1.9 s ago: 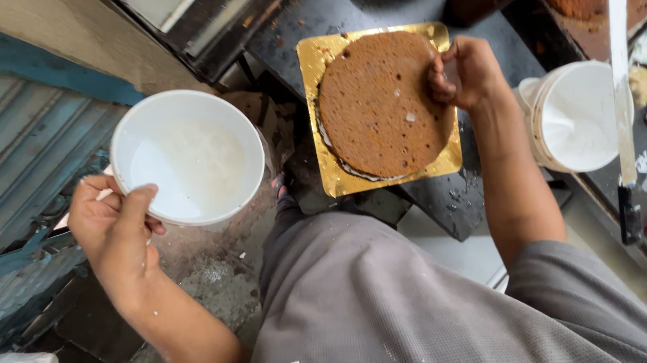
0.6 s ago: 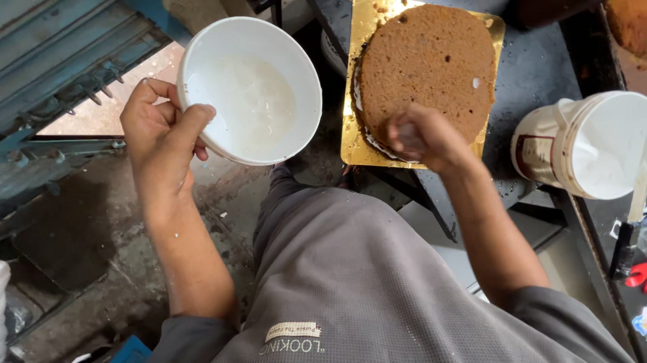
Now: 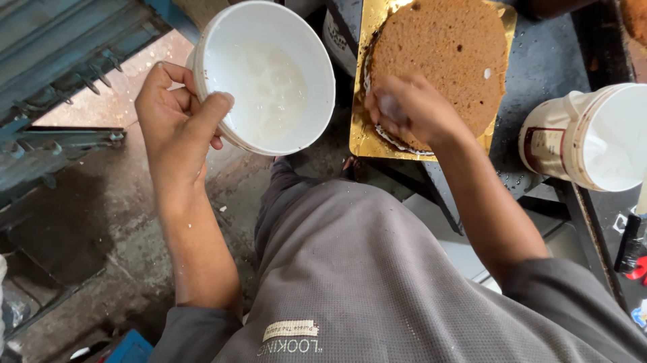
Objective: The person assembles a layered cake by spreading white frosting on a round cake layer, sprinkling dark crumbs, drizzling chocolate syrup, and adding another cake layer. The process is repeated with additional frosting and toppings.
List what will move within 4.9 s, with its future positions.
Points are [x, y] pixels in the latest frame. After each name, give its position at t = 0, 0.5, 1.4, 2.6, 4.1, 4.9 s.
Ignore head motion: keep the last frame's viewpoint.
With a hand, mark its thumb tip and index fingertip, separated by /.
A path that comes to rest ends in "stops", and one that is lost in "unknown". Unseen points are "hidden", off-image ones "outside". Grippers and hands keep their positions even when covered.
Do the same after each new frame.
white syrup bucket: [264, 80] [350, 100] [428, 83] [273, 92] [282, 84] [392, 57]
left hand: [225, 96]/[200, 87] [304, 101]/[285, 87] [414, 76]/[394, 56] [235, 98]/[216, 84] [242, 92]/[222, 77] [360, 36]/[355, 9]
right hand: [385, 86]/[377, 103] [437, 37]/[420, 72] [450, 111]/[443, 114] [508, 64]/[498, 78] [404, 123]/[404, 145] [512, 118]/[500, 119]

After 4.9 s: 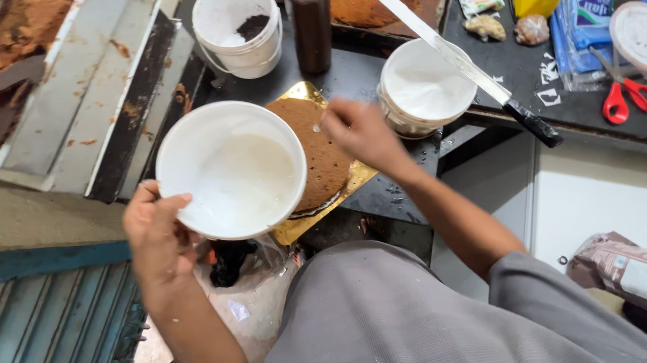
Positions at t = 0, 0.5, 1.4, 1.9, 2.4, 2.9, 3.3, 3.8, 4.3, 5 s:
white syrup bucket: [231, 170] outside [527, 16] [533, 26] stops
white frosting bucket: [425, 87] [425, 87] [425, 87] [425, 87] [425, 87] [425, 87] [425, 87] [467, 37] [267, 94] [220, 93]
long icing spatula with black handle: [473, 73] [473, 73] [473, 73] [473, 73] [473, 73] [473, 73] [474, 29] [527, 20] [425, 13] [353, 41]
round layer cake on gold board: [311, 159] [315, 171] [299, 135] [302, 153] [299, 155] [301, 150] [327, 137] stops
left hand: [186, 194]/[173, 185] [358, 5]/outside [529, 11]/[482, 26] [453, 63]/[428, 26] [271, 163]/[240, 155] [306, 163]/[275, 141] [374, 112]/[345, 101] [432, 75]/[411, 69] [243, 117]/[217, 125] [236, 125]/[201, 122]
right hand: [320, 125]/[320, 129] [320, 192]/[313, 177] [302, 170]/[288, 140] [285, 176]/[268, 147] [269, 147]/[253, 121] [354, 93]/[346, 65] [476, 57]/[488, 31] [517, 23]/[517, 14] [497, 23]/[477, 3] [406, 41]/[355, 41]

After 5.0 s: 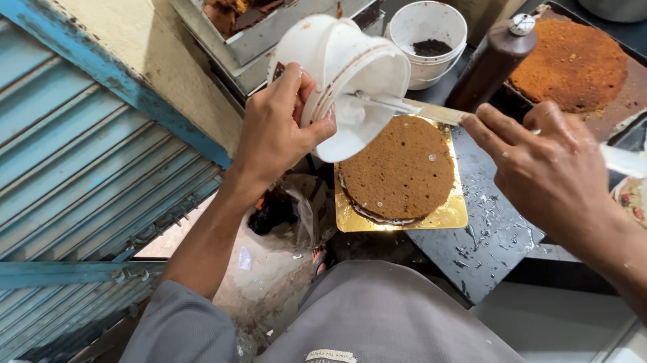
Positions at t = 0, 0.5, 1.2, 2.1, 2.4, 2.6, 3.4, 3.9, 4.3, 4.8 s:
white frosting bucket: [342, 87] [337, 62] [348, 111] [525, 185] stops
long icing spatula with black handle: [465, 119] [408, 184] [527, 146] [448, 229] [418, 235] [432, 223] [431, 247] [399, 243] [358, 226] [412, 193]
round layer cake on gold board: [396, 169] [396, 169] [396, 169] [396, 169] [396, 169] [396, 169] [368, 186] [374, 181] [374, 181] [362, 173]
left hand: [332, 115]/[311, 96] [321, 84]/[297, 87] [306, 119]/[290, 119] [399, 274]/[389, 272] [298, 209]/[294, 208] [307, 189]/[304, 187] [396, 143]/[393, 137] [274, 182]/[273, 179] [285, 193]/[285, 190] [297, 196]/[307, 200]
right hand: [506, 149]/[465, 121] [447, 204]/[431, 189] [577, 195]/[554, 170] [462, 242]/[461, 229] [429, 247]/[432, 242] [434, 255]/[437, 249] [439, 276]/[442, 266] [407, 272]/[406, 266] [365, 250]/[369, 240] [410, 227]/[410, 215]

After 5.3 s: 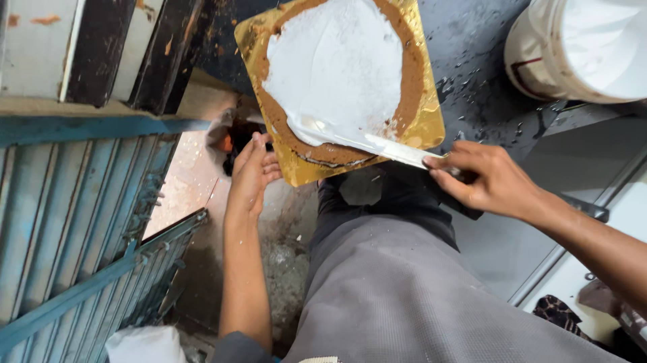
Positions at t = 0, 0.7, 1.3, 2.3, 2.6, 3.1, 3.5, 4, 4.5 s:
white frosting bucket: [581, 48] [581, 48] [581, 48] [581, 48] [581, 48] [581, 48] outside [481, 62] [539, 59]
long icing spatula with black handle: [394, 151] [389, 151] [416, 136] [433, 142] [401, 141] [624, 255] outside outside outside
round layer cake on gold board: [340, 79] [327, 99] [335, 99] [304, 103] [374, 179] stops
left hand: [259, 138]/[277, 138] [268, 147]/[287, 153] [266, 145]/[283, 145] [268, 138]/[287, 146] [235, 130]/[249, 128] [430, 76]/[420, 56] [613, 56]/[582, 35] [446, 55]/[409, 20] [456, 96]/[428, 59]
right hand: [445, 165]/[440, 154] [393, 181]/[393, 171] [428, 177]/[430, 163] [447, 178]/[445, 163] [426, 174]/[423, 158] outside outside outside outside

